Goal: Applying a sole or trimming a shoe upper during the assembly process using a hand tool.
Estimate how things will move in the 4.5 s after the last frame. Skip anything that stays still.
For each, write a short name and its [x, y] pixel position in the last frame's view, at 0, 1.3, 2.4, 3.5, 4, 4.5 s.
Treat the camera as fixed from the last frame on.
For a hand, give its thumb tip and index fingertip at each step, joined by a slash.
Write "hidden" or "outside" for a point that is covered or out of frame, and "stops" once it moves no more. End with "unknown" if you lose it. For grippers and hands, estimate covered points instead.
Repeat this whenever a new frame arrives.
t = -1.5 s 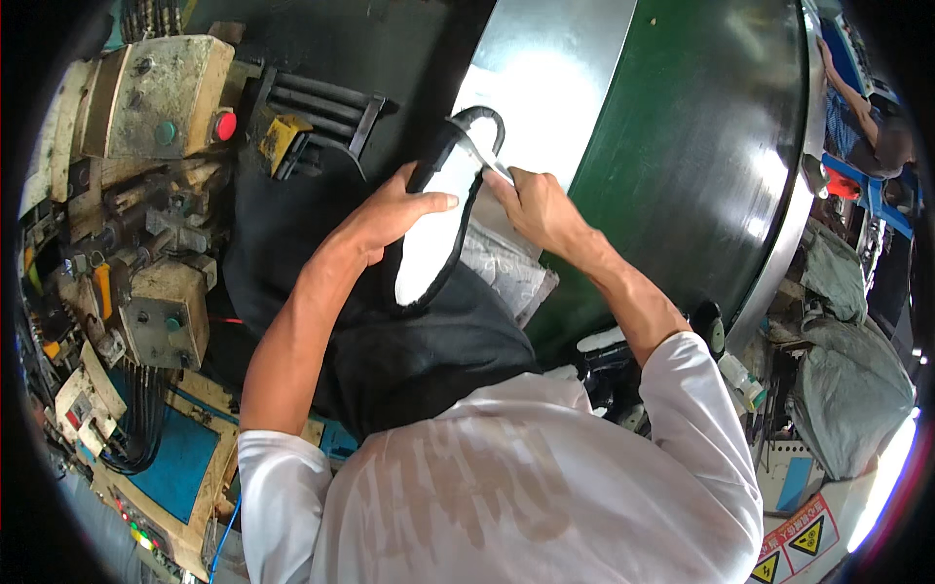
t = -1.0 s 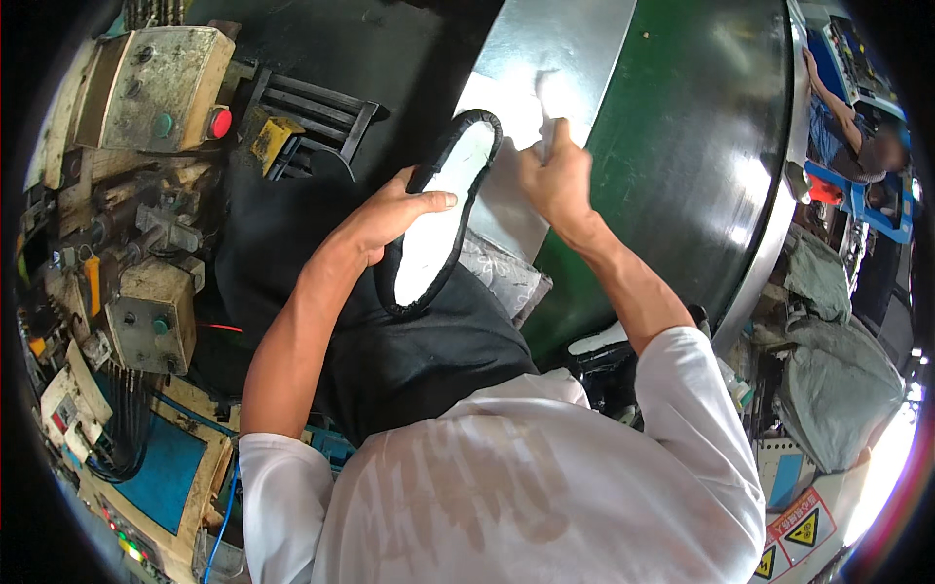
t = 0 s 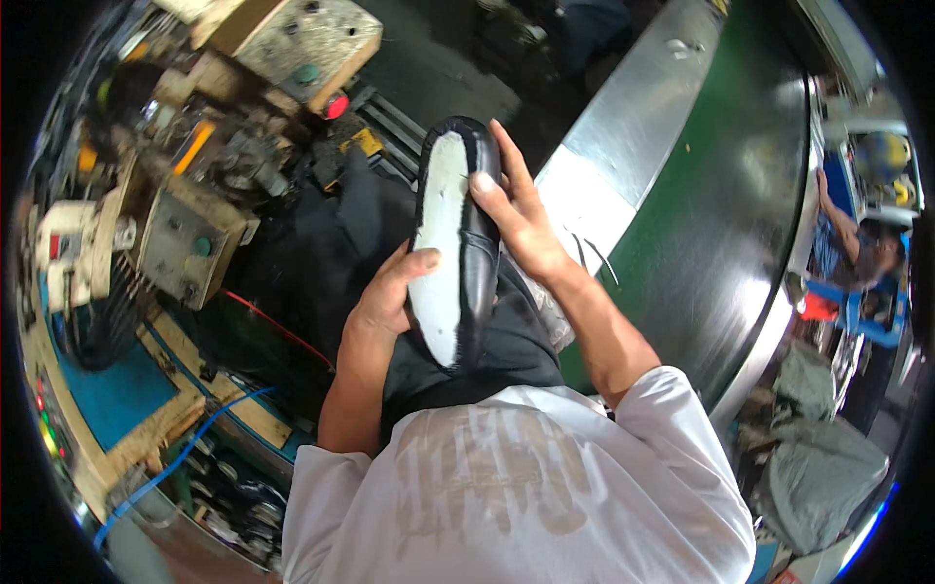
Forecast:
black leather shoe with white insole bottom: [454, 242] [335, 495] [355, 490] [346, 506] [349, 498] [299, 493]
left hand: [427, 251]/[464, 237] [347, 492]/[338, 486] [375, 478]/[361, 479] [360, 506]/[349, 503] [364, 497]/[348, 497] [306, 493]/[290, 489]
right hand: [484, 182]/[490, 140] [338, 276]/[337, 280] [328, 218]/[328, 204] [338, 216]/[337, 210] [340, 228]/[337, 222] [348, 228]/[346, 224]

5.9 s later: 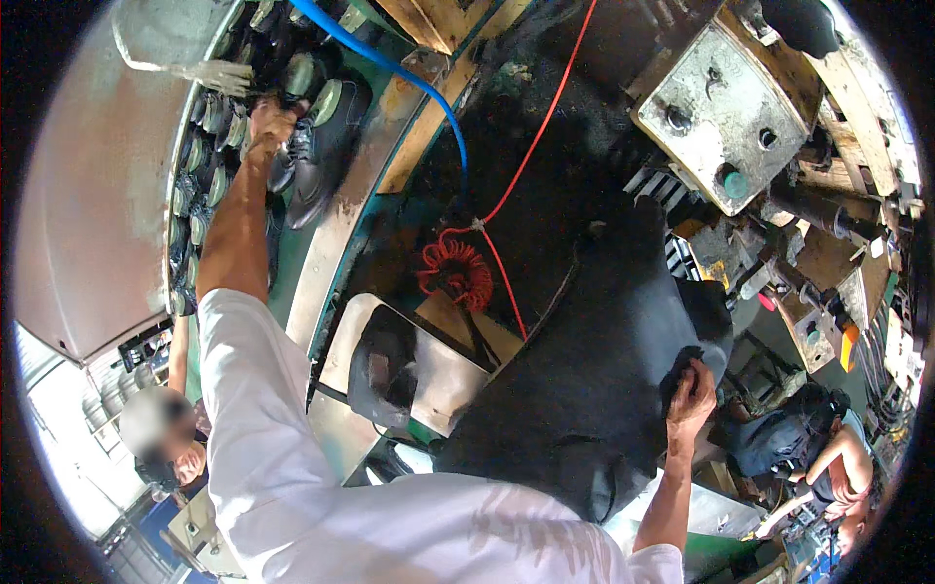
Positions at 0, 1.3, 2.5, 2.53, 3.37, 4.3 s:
black leather shoe with white insole bottom: [272, 114] [288, 129] [248, 361] stops
left hand: [318, 100]/[296, 88] [342, 154]/[319, 129] [276, 340]/[257, 324] [290, 340]/[270, 323] [434, 402]/[439, 389] [614, 403]/[614, 402]
right hand: [695, 378]/[697, 367] [683, 361]/[685, 349] [689, 350]/[693, 336] [688, 349]/[692, 335] [690, 359]/[691, 347] [849, 312]/[864, 297]

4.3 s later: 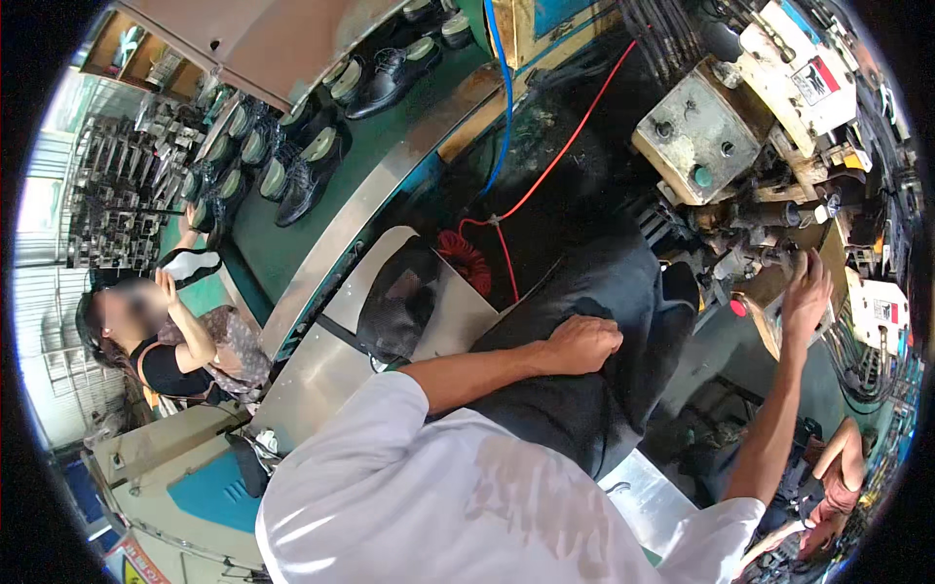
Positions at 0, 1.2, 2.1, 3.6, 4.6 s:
left hand: [606, 348]/[606, 349] [635, 393]/[635, 392] [657, 370]/[650, 364] [661, 356]/[656, 350] [648, 357]/[651, 354]
right hand: [798, 255]/[810, 247] [809, 245]/[811, 253] [793, 190]/[776, 196] [791, 217]/[797, 214] [788, 216]/[798, 214]

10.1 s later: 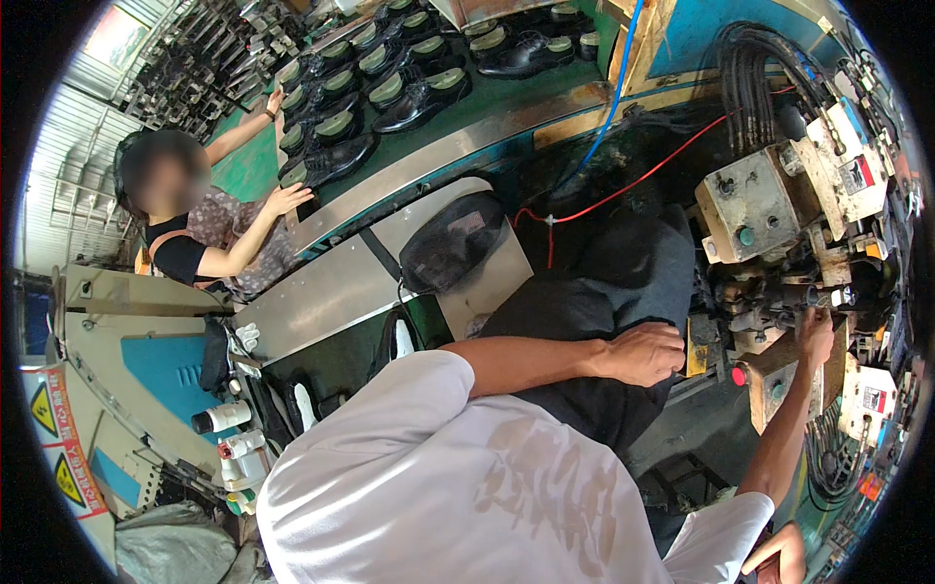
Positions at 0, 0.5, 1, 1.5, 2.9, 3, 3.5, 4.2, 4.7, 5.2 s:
left hand: [668, 370]/[672, 368] [668, 373]/[673, 371] [667, 372]/[671, 369] [660, 368]/[665, 367] [654, 379]/[662, 377] [654, 381]/[662, 378] [646, 405]/[659, 405] [643, 384]/[653, 383] [660, 381]/[670, 380] [656, 382]/[667, 379]
right hand: [812, 305]/[818, 309] [812, 307]/[818, 314] [810, 305]/[816, 310] [806, 306]/[812, 315] [852, 298]/[864, 273] [859, 328]/[883, 295] unknown

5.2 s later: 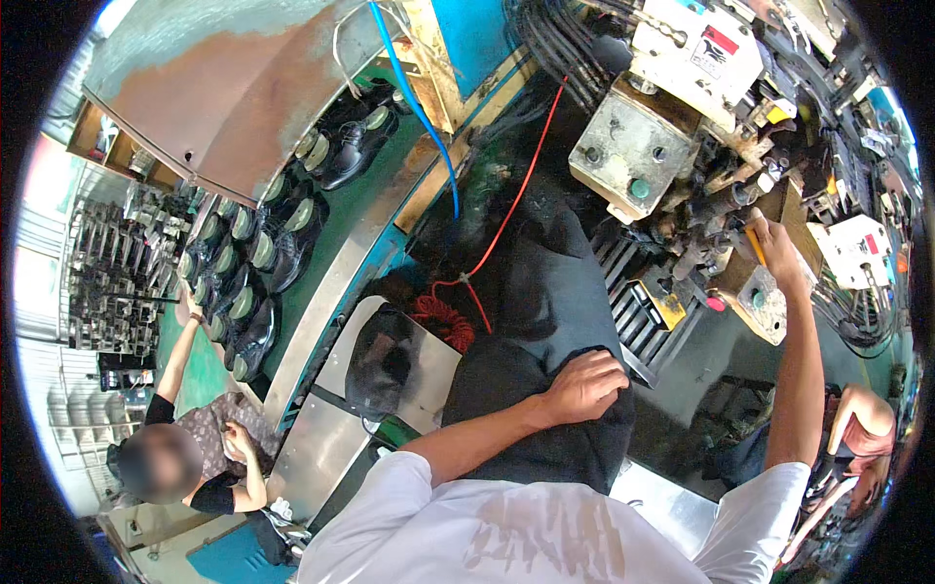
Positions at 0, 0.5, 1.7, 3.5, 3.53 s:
left hand: [614, 389]/[622, 384] [605, 372]/[614, 368] [668, 325]/[677, 317] [652, 347]/[655, 340] [651, 347]/[653, 341]
right hand: [757, 208]/[752, 223] [746, 188]/[742, 211] [727, 197]/[733, 211] [743, 198]/[746, 201] [743, 198]/[746, 201]

